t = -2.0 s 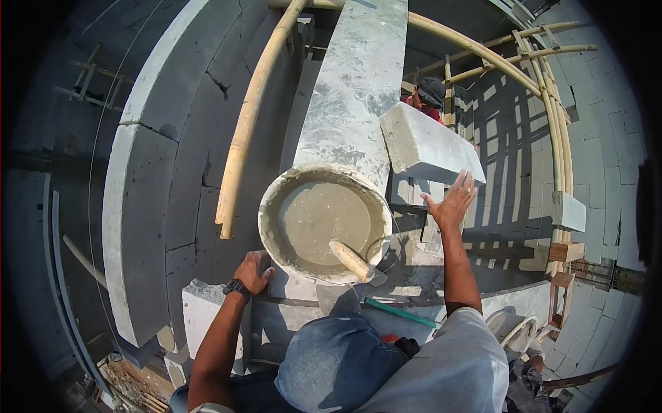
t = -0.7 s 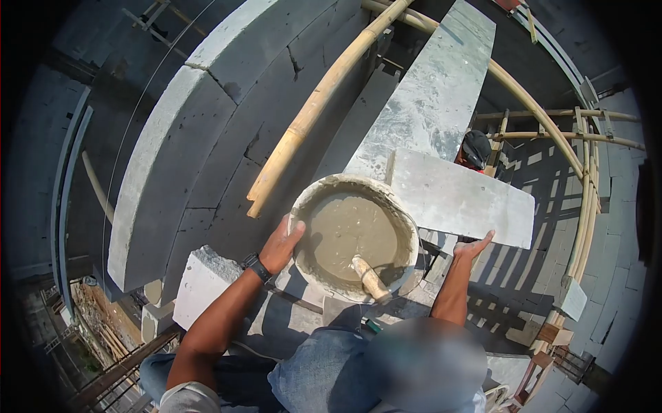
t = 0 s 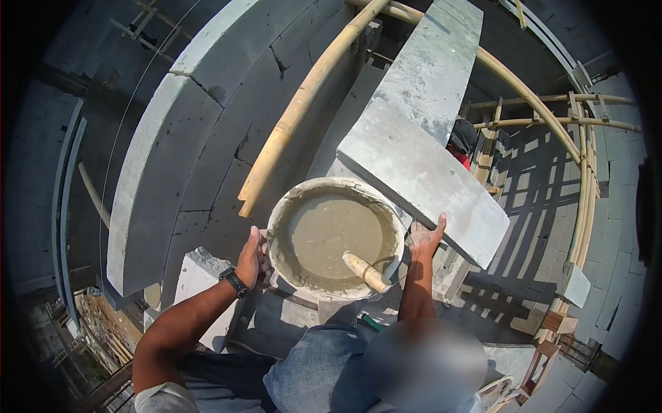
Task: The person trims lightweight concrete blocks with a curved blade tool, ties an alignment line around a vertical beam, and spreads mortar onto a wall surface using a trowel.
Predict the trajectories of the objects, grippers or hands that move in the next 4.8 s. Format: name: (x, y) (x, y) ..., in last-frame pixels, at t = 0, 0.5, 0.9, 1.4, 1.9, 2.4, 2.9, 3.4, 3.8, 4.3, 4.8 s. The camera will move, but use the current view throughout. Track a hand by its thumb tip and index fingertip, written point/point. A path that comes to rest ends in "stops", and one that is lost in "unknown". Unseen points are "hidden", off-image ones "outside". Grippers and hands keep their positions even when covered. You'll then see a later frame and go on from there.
white mortar bucket with wire handle: (335, 239) (335, 236) (340, 237) (336, 237) (323, 237) (334, 239) (398, 285) (486, 348) (477, 380) (466, 381) (486, 375)
gray concrete block with darker stains: (424, 181) (420, 177) (405, 164) (389, 147) (389, 147) (389, 147) (389, 147) (394, 152) (390, 149) stops
pale concrete block with chipped edge: hidden hidden hidden hidden hidden hidden hidden hidden hidden (487, 242) (462, 96)
left hand: (250, 226)/(276, 241) (272, 200)/(285, 200) (280, 209)/(290, 208) (269, 222)/(282, 218) (220, 215)/(222, 209) (266, 224)/(274, 230) (335, 157)/(339, 184) (423, 193)/(415, 202) (412, 178)/(399, 190) (387, 136)/(377, 147) (341, 165)/(326, 141)
right hand: (444, 215)/(437, 212) (495, 252)/(484, 238) (480, 238)/(474, 226) (468, 107)/(476, 98) (419, 51)/(430, 44) (404, 242)/(408, 245) (451, 291)/(415, 276) (561, 410)/(551, 386) outside/(518, 409) outside (474, 104)/(486, 89)

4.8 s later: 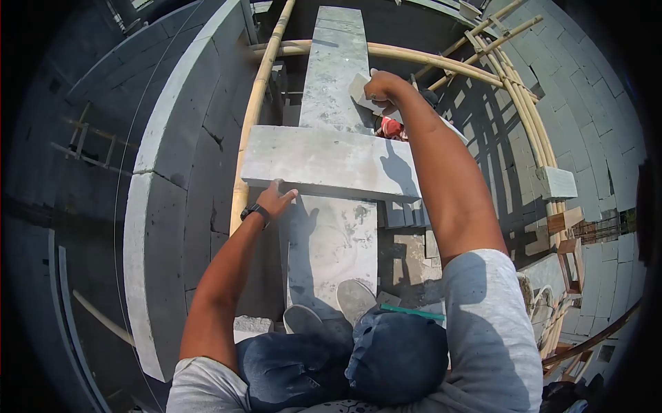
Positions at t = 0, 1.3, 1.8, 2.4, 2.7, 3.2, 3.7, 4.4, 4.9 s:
gray concrete block with darker stains: (333, 162) (332, 180) (331, 188) (331, 190) (329, 189) (330, 184) (325, 174) stops
pale concrete block with chipped edge: (364, 93) (328, 121) (328, 121) (328, 121) (328, 121) (328, 121) (328, 121) (326, 122) (321, 110)
left hand: (296, 192)/(277, 181) (256, 191)/(261, 202) (252, 207)/(260, 218) (248, 207)/(253, 220) (249, 208)/(254, 220) (249, 195)/(254, 203) (246, 154)/(226, 162) (257, 99)/(262, 111) (257, 90)/(254, 104)
right hand: (366, 94)/(372, 77) (418, 178)/(419, 194) (418, 183)/(417, 195) (418, 184)/(418, 196) (417, 184)/(417, 197) (418, 182)/(416, 190) (425, 141)/(423, 149) (403, 114)/(403, 127) (405, 98)/(402, 114)

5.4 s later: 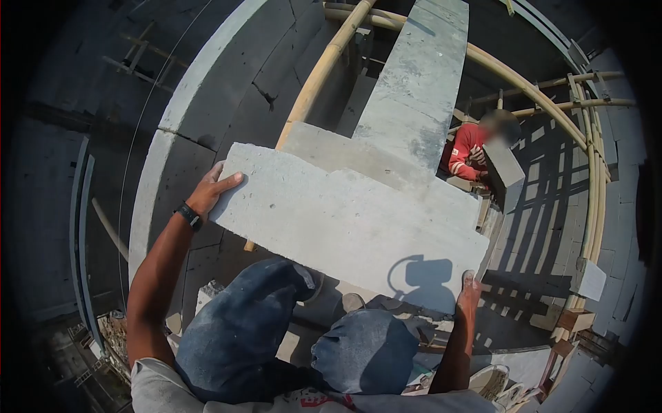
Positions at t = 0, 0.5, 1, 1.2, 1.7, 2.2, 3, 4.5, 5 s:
pale concrete block with chipped edge: (350, 225) (335, 264) (326, 245) (326, 247) (315, 243) stops
curved sickle blade tool: hidden hidden hidden hidden hidden hidden hidden outside (373, 310)
left hand: (242, 175)/(233, 163) (252, 229)/(243, 222) (252, 211)/(246, 200) (245, 214)/(234, 202) (239, 318)/(224, 297) (223, 308)/(213, 293) (260, 302)/(253, 281) (282, 284)/(289, 258) (276, 291)/(278, 264)
right hand: (468, 271)/(459, 279) (432, 292)/(428, 301) (420, 279)/(416, 289) (420, 277)/(415, 288) (295, 225)/(312, 228) (241, 263)/(259, 256) (390, 335)/(394, 339) outside (391, 351)/(403, 351)

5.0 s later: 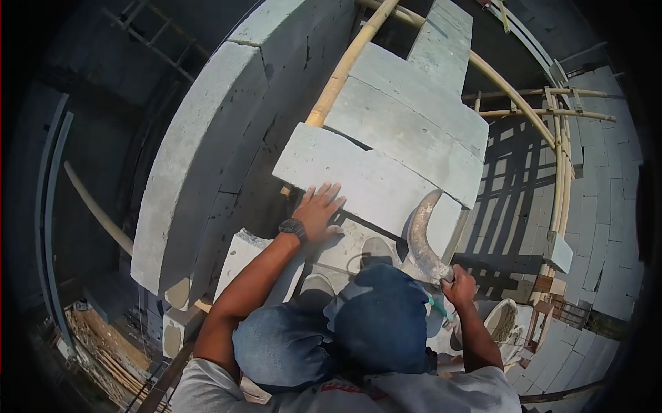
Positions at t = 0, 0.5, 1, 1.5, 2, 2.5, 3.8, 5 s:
pale concrete block with chipped edge: (366, 188) (366, 188) (366, 188) (366, 188) (343, 171) (370, 186) stops
curved sickle blade tool: (422, 243) (366, 174) (359, 182) (360, 179) (356, 175) (358, 168) (369, 148) (410, 123)
left hand: (337, 227)/(343, 197) (298, 230)/(286, 212) (306, 241)/(296, 229) (303, 240)/(297, 233) (299, 211)/(277, 205) (291, 173)/(265, 169) (287, 171)/(275, 174) (289, 172)/(276, 175)
right hand: (443, 279)/(454, 276) (363, 211)/(369, 211) (340, 204)/(345, 206) (357, 196)/(357, 201) (360, 191)/(360, 193) (332, 206)/(341, 203) (354, 183)/(337, 191) (388, 172)/(355, 173)

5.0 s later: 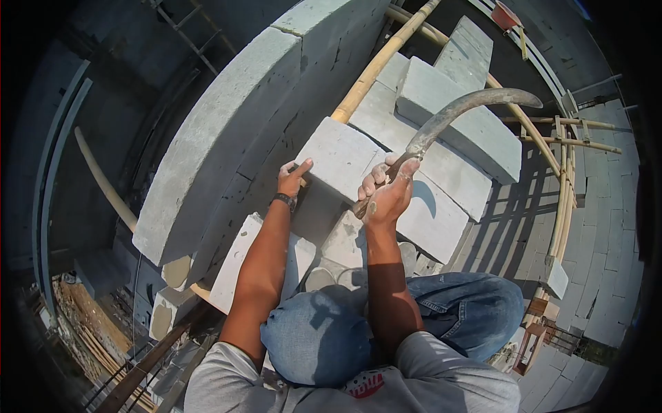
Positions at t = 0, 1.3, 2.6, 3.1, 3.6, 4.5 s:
curved sickle blade tool: (440, 121) (375, 151) (447, 155) (431, 160) (432, 154) (443, 96)
right hand: (416, 162)/(383, 162) (371, 174)/(350, 189) (402, 199)/(369, 194) (381, 203)/(351, 205) (388, 193)/(362, 194) (409, 133)/(407, 148)

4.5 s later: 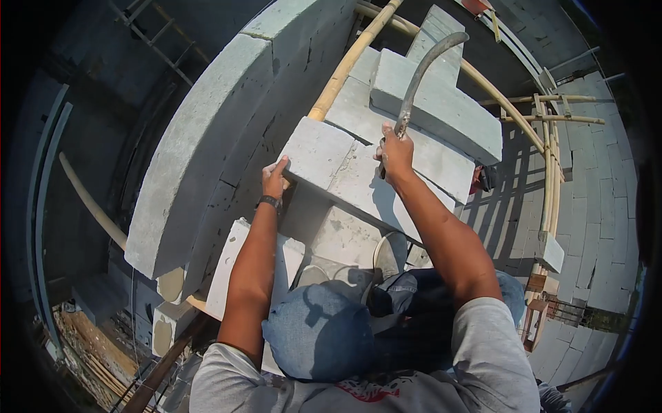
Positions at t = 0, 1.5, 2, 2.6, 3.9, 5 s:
pale concrete block with chipped edge: (364, 177) (358, 195) (362, 195) (347, 169) (346, 179) (336, 182)
curved sickle blade tool: (415, 83) (453, 201) (459, 211) (421, 177) (331, 147) (313, 157)
left hand: (286, 157)/(285, 164) (292, 152)/(275, 150) (259, 131)/(282, 140) (272, 107)/(275, 123) (281, 142)/(284, 150) (282, 146)/(284, 152)
right hand: (385, 123)/(384, 137) (458, 242)/(463, 240) (447, 244)/(453, 249) (436, 221)/(442, 213) (324, 182)/(308, 197) (319, 184)/(305, 201)

